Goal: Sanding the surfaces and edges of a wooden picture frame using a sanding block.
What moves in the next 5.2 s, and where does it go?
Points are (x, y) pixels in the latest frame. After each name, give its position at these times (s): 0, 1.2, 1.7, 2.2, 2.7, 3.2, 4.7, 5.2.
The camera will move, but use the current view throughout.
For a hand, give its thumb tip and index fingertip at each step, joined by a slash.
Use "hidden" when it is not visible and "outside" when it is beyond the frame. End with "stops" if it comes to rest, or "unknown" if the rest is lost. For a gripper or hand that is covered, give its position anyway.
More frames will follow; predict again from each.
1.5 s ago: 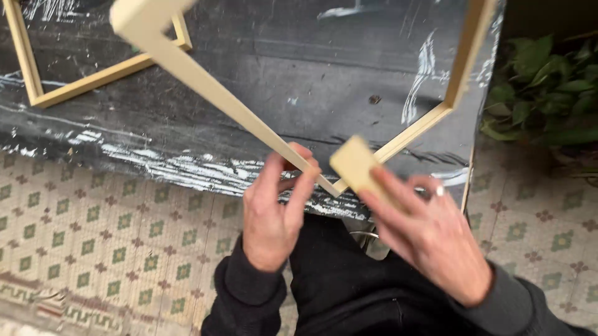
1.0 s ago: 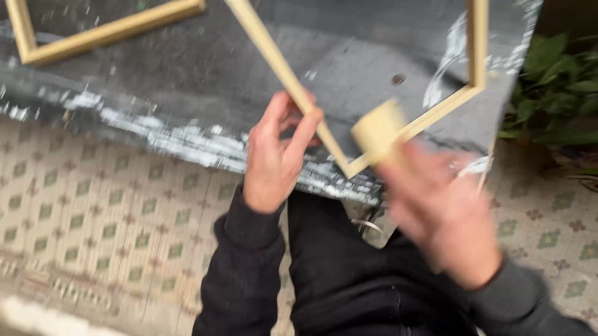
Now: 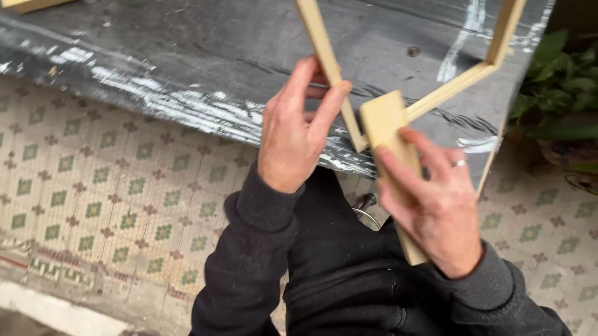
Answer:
large wooden picture frame: (320, 45) (330, 33) (339, 64) (294, 35) (307, 47) (329, 65) (425, 117) (428, 114)
sanding block: (402, 175) (417, 147) (449, 241) (474, 218) (407, 187) (430, 141) (508, 103) (533, 96)
left hand: (348, 85)/(339, 67) (357, 85)/(344, 62) (359, 108)/(342, 78) (347, 92)/(340, 79) (356, 103)/(342, 83) (367, 117)/(352, 96) (367, 126)/(360, 108) (359, 135)/(351, 113)
right hand: (393, 184)/(390, 146) (397, 179)/(390, 137) (432, 264)/(432, 228) (463, 232)/(481, 203) (384, 204)/(388, 169) (402, 156)/(412, 123) (488, 139)/(495, 94) (499, 136)/(502, 102)

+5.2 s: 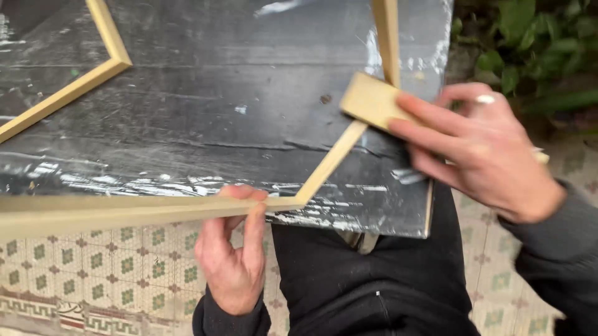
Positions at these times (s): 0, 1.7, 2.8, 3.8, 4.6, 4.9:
large wooden picture frame: (322, 173) (328, 164) (323, 261) (318, 208) (335, 200) (336, 197)
sanding block: (425, 123) (508, 211) hidden (326, 240) (334, 243) (336, 245)
left hand: (258, 214)/(244, 197) (252, 214)/(234, 193) (313, 307)/(265, 245) (265, 259)/(238, 241) (271, 255)/(243, 236) (269, 260)/(240, 238)
right hand: (410, 165)/(395, 138) (523, 221)/(525, 199) (332, 246)/(318, 228) (343, 267)/(315, 243) (347, 265)/(323, 241) (344, 270)/(313, 243)

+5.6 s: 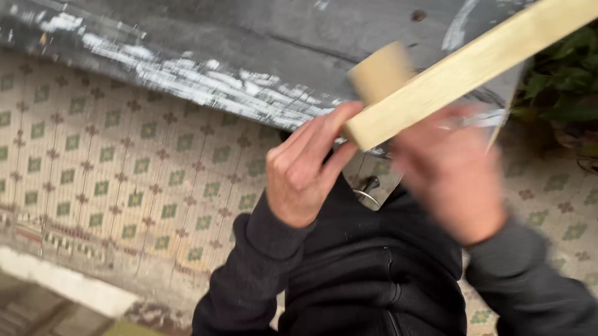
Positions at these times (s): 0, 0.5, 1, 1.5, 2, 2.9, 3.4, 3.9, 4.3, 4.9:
large wooden picture frame: (472, 67) (484, 68) (500, 64) (510, 64) (492, 70) (497, 75) (481, 77) (487, 70) (455, 77) outside
sanding block: (406, 117) (445, 110) (452, 131) (435, 138) (471, 95) (492, 107) (544, 69) outside (570, 76) outside
left hand: (355, 145)/(353, 107) (352, 144)/(349, 106) (354, 143)/(353, 105) (358, 139)/(359, 112) (360, 151)/(350, 122) (358, 139)/(352, 116) (354, 144)/(348, 122) (351, 143)/(347, 125) (327, 156)/(324, 136) (336, 135)/(332, 116)
right hand: (399, 164)/(390, 131) (415, 159)/(402, 123) (442, 168)/(427, 123) (446, 158)/(440, 126) (460, 131)/(451, 100) (500, 132)/(494, 91) (515, 111)/(513, 71) (554, 79)/(547, 41) (559, 96)/(556, 54) (558, 87)/(575, 38)

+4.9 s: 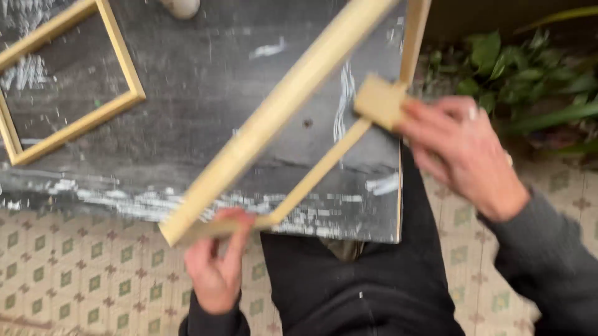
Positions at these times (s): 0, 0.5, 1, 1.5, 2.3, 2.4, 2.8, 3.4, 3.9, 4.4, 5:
large wooden picture frame: (285, 103) (253, 69) (238, 74) (220, 80) (196, 131) (193, 129) (253, 215) (265, 195) (261, 198) stops
sanding block: (420, 121) (429, 120) (411, 140) (378, 153) (317, 193) (351, 175) (313, 190) (290, 235) (283, 233) (286, 230) (287, 240)
left hand: (243, 231)/(236, 218) (228, 211)/(223, 197) (223, 208)/(220, 195) (219, 203)/(216, 192) (223, 204)/(219, 194) (222, 203)/(215, 190) (223, 204)/(216, 193) (221, 203)/(215, 187) (226, 207)/(215, 185) (230, 206)/(215, 191) (222, 204)/(216, 184)
right hand: (402, 152)/(386, 123) (414, 155)/(400, 122) (415, 164)/(394, 133) (401, 165)/(375, 142) (342, 206)/(312, 184) (362, 190)/(338, 167) (319, 214)/(297, 193) (298, 247)/(278, 225) (290, 253)/(271, 232) (290, 251)/(271, 230) (299, 255)/(277, 235)

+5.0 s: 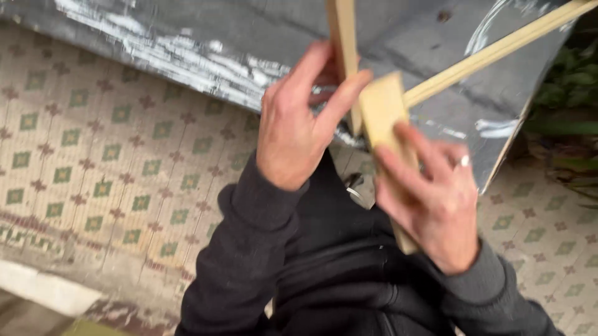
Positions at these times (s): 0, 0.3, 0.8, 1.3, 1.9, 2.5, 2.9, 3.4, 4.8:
large wooden picture frame: (439, 81) (453, 72) outside (460, 54) (346, 16) (499, 27) outside outside outside
sanding block: (395, 159) (405, 165) (497, 193) (415, 164) (425, 146) (443, 159) (416, 148) hidden outside
left hand: (369, 77)/(356, 47) (368, 71)/(357, 45) (364, 81)/(351, 56) (351, 59)/(341, 33) (361, 69)/(343, 37) (389, 114)/(374, 80) (379, 80)/(369, 43) (345, 59)/(335, 26) (346, 84)/(334, 51)
right hand: (397, 181)/(394, 148) (404, 189)/(402, 152) (480, 220)/(500, 199) (394, 186)/(397, 157) (401, 160)/(404, 124) (412, 174)/(408, 132) (419, 174)/(421, 132) unknown

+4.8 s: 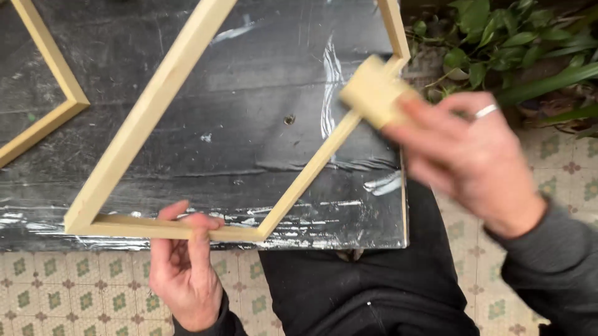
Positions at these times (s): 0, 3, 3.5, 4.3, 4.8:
large wooden picture frame: (168, 84) (221, 68) (185, 49) outside (317, 329)
sanding block: (420, 121) (454, 118) (525, 231) (386, 216) (306, 208)
left hand: (201, 230)/(182, 209) (178, 263)/(200, 246) (206, 274)/(187, 253) outside (248, 318)/(199, 310)
right hand: (404, 170)/(385, 136) (432, 160)/(421, 129) (531, 252)/(527, 206) (333, 259)/(310, 235) (327, 252)/(296, 227)

